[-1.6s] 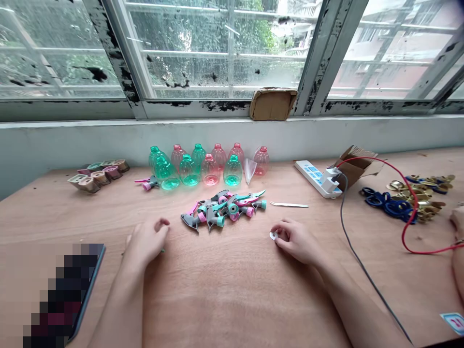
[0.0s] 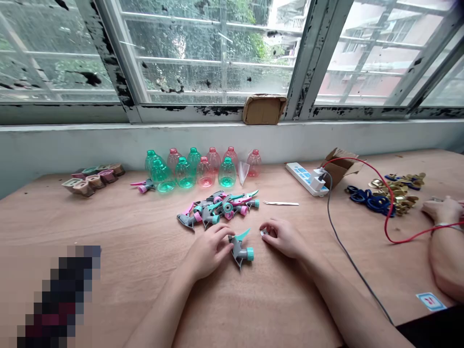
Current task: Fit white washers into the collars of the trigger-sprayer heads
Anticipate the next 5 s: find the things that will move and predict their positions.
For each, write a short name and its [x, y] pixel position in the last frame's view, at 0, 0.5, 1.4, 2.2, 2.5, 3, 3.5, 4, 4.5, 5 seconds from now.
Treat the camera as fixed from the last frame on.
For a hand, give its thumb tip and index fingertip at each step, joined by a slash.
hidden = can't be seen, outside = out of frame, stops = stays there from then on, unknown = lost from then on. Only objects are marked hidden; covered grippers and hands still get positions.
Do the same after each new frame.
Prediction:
small white washer: [262, 233] [263, 234] [264, 239] [266, 242] [267, 246] [265, 240] [247, 248] stops
left hand: [232, 243]/[236, 239] [242, 263]/[252, 254] [244, 262]/[251, 256] [244, 261]/[253, 253] [245, 261]/[253, 253] [244, 257]/[251, 250] [247, 255]/[253, 246] [247, 255]/[256, 247] [248, 256]/[251, 253] [245, 255]/[252, 247]
right hand: [265, 235]/[260, 232] [266, 236]/[263, 235] [267, 242]/[265, 241] [273, 246]/[266, 241] [273, 249]/[267, 245] [264, 246]/[266, 243] [248, 251]/[247, 246] [246, 253]/[245, 249] [245, 254]/[242, 242] [246, 250]/[249, 249]

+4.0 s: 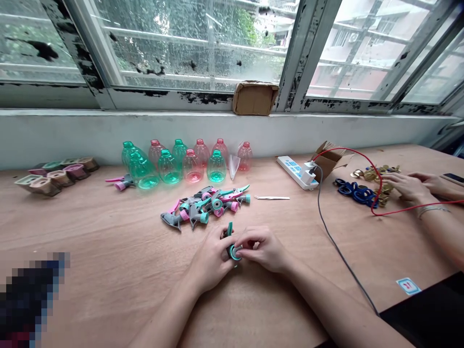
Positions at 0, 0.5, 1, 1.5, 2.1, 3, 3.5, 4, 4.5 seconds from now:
grey and teal trigger-sprayer head: [232, 246] [232, 249] [231, 246] [230, 246] [210, 232] [150, 220] stops
small white washer: [236, 251] [235, 255] [235, 251] [227, 243] [217, 233] [154, 224] stops
left hand: [237, 256]/[246, 247] [238, 257]/[241, 253] [235, 255]/[242, 246] [234, 255]/[241, 248] [211, 236]/[215, 224] [201, 231]/[207, 229] [209, 236]/[213, 237] stops
right hand: [235, 255]/[235, 250] [234, 256]/[231, 243] [235, 251]/[239, 249] [239, 251]/[236, 252] [253, 228]/[249, 223] [271, 207]/[271, 208] [271, 200]/[269, 200] [270, 200]/[267, 200] [269, 204]/[265, 202]

